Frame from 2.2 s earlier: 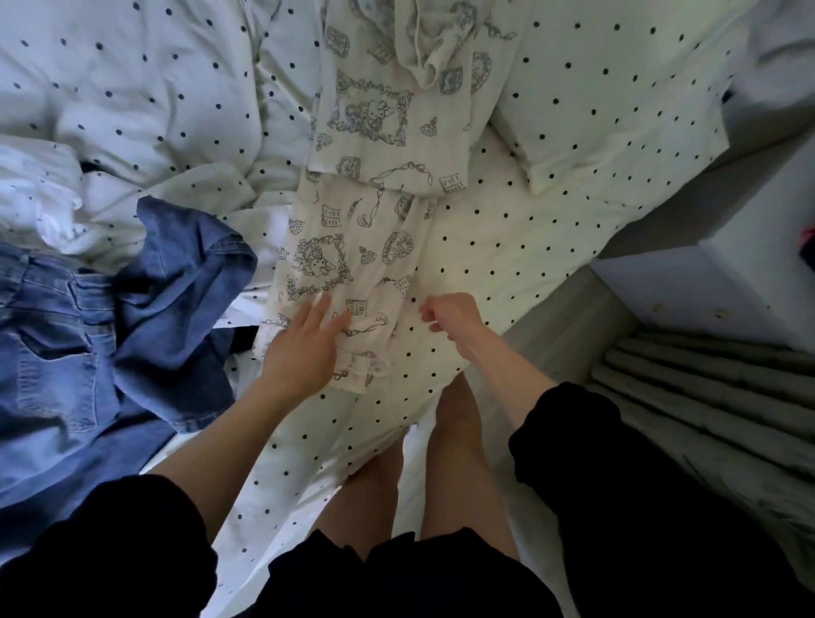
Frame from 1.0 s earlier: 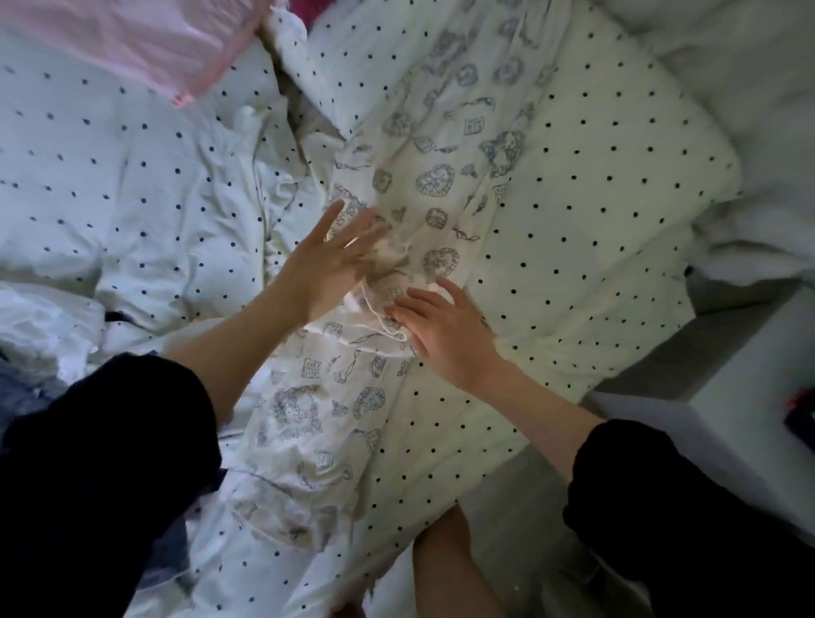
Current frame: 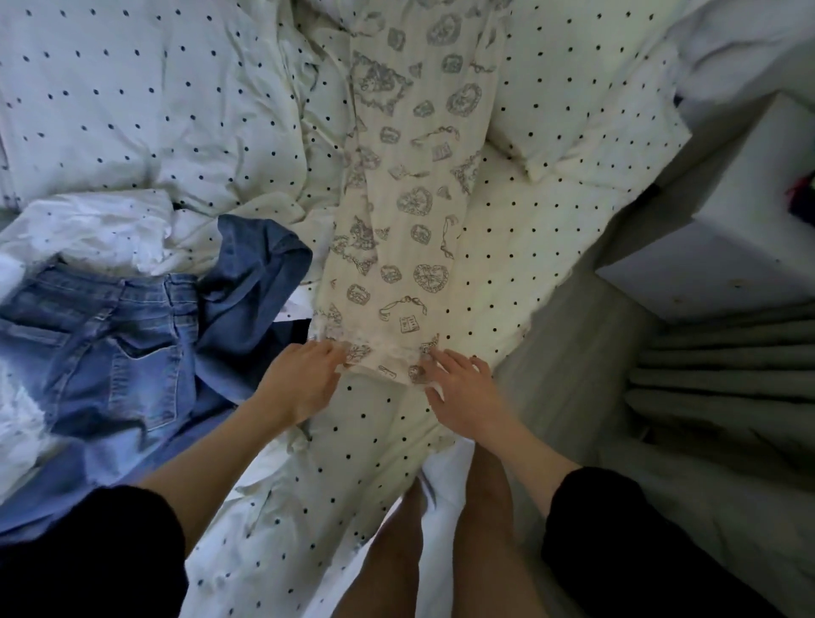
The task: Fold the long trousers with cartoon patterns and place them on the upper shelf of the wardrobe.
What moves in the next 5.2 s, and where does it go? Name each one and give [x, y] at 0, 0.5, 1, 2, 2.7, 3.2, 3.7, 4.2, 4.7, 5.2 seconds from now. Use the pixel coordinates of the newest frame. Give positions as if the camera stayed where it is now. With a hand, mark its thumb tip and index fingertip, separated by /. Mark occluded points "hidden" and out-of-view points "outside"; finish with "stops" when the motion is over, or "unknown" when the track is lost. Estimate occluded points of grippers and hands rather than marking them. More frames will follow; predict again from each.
cream cartoon-patterned trousers: [410, 172] [400, 192] [408, 211] [424, 138] [416, 158] [424, 162] [422, 127] [417, 145] [431, 177] [430, 161]
left hand: [338, 364]/[348, 344] [334, 321]/[330, 317] [330, 413]/[326, 421] [357, 320]/[385, 282] [342, 328]/[368, 285] [360, 291]/[346, 294] [400, 287]/[409, 222] [370, 277]/[404, 233] [372, 251]/[390, 259] [409, 230]/[417, 181]
right hand: [429, 380]/[420, 352] [417, 344]/[419, 349] [432, 443]/[434, 442] [438, 329]/[442, 285] [462, 340]/[436, 305] [476, 292]/[482, 305] [444, 272]/[447, 220] [457, 269]/[443, 244] [470, 274]/[473, 267] [457, 220]/[473, 168]

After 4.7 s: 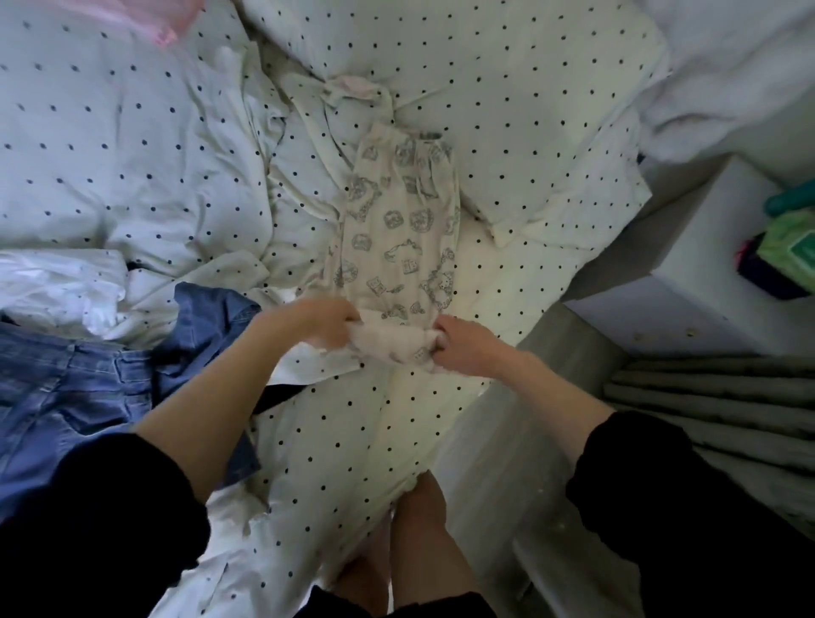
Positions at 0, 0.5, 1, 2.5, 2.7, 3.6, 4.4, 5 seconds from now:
cream cartoon-patterned trousers: [395, 255] [397, 228] [394, 233] [398, 262] [400, 250] [372, 270] outside hidden
left hand: [333, 331]/[353, 333] [374, 297]/[383, 247] [354, 292]/[387, 257] [376, 296]/[398, 253] [380, 257]/[393, 227] [323, 292]/[345, 242] outside unknown
right hand: [431, 353]/[435, 345] [422, 288]/[440, 236] [433, 303]/[419, 270] [405, 300]/[420, 241] [425, 284]/[429, 235] [406, 262]/[389, 240] outside unknown

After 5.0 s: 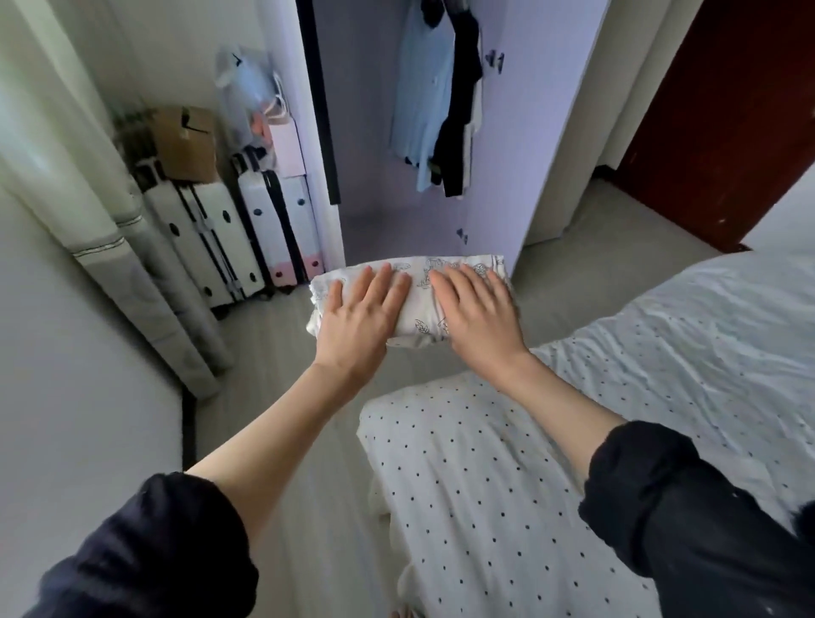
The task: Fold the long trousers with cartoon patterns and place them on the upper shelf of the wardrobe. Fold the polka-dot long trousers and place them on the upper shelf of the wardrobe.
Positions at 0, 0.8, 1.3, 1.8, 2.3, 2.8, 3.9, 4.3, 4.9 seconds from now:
cream cartoon-patterned trousers: [414, 301] [379, 148] [449, 94] outside outside outside outside outside hidden
left hand: [374, 313]/[398, 264] [359, 154]/[375, 125] [427, 95]/[445, 70] outside outside outside outside outside [364, 110]/[343, 100]
right hand: [458, 301]/[444, 280] [406, 160]/[400, 140] [469, 96]/[465, 79] outside outside outside outside outside [371, 100]/[359, 107]

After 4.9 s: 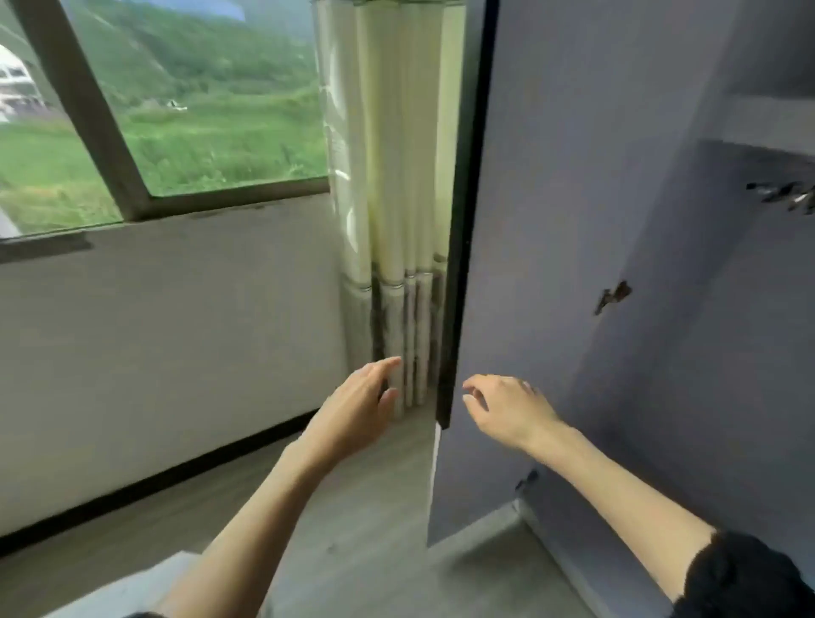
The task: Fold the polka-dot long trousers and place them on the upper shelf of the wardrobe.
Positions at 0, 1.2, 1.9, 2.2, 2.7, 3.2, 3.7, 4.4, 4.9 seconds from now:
left hand: [394, 385]/[398, 351] outside outside outside unknown
right hand: [465, 389]/[460, 380] outside outside outside unknown

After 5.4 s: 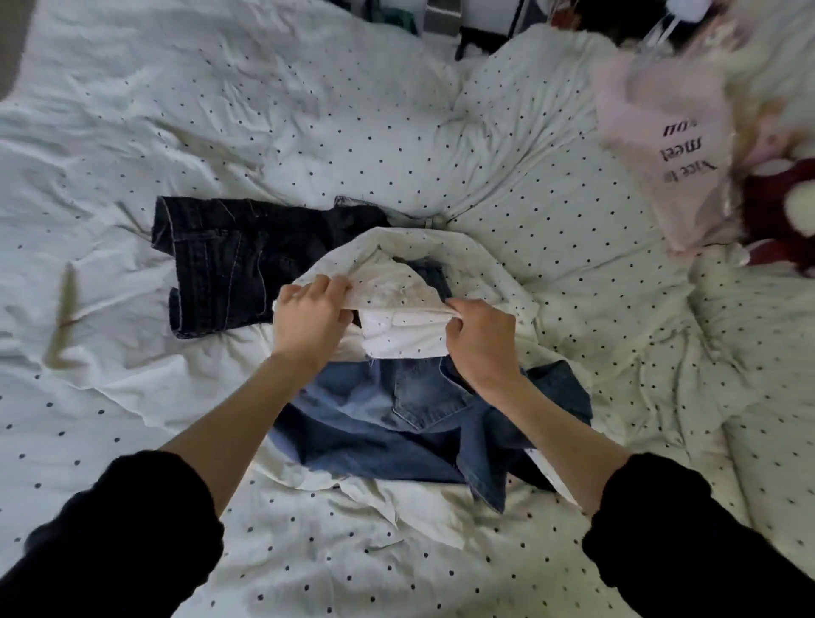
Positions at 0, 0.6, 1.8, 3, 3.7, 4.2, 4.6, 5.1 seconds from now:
white polka-dot trousers: [401, 280] [577, 141] outside [774, 272] [749, 300] [747, 386] [808, 436] [804, 412]
left hand: [334, 314]/[337, 292] outside unknown

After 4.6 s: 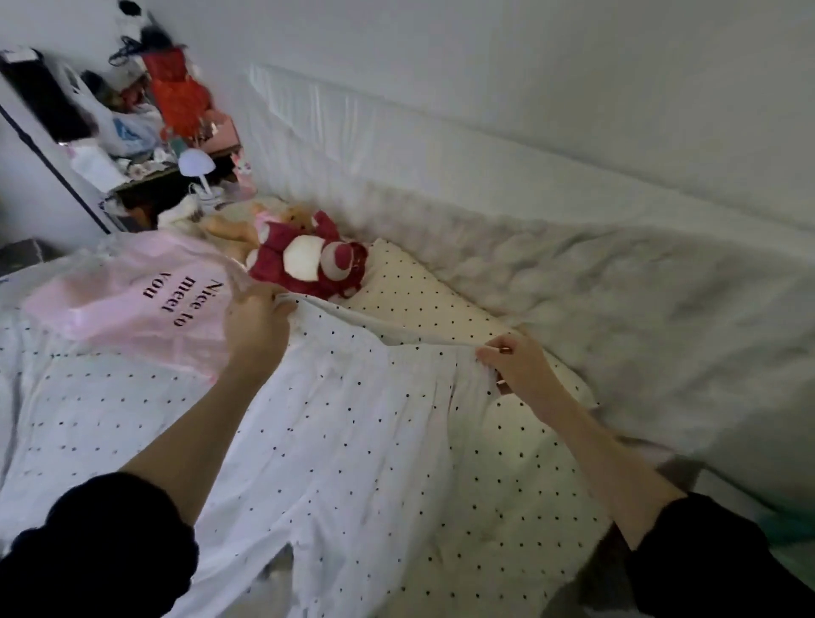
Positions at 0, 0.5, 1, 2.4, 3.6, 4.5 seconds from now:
white polka-dot trousers: [337, 471] [414, 379] [401, 388] [296, 456] [266, 494] [228, 549]
left hand: [287, 298]/[284, 292] [399, 267]/[391, 267] [422, 347]/[419, 333] [177, 611]/outside outside outside
right hand: [478, 351]/[478, 358] [517, 315]/[516, 320] [503, 343]/[510, 349] [288, 536]/[278, 539] outside outside

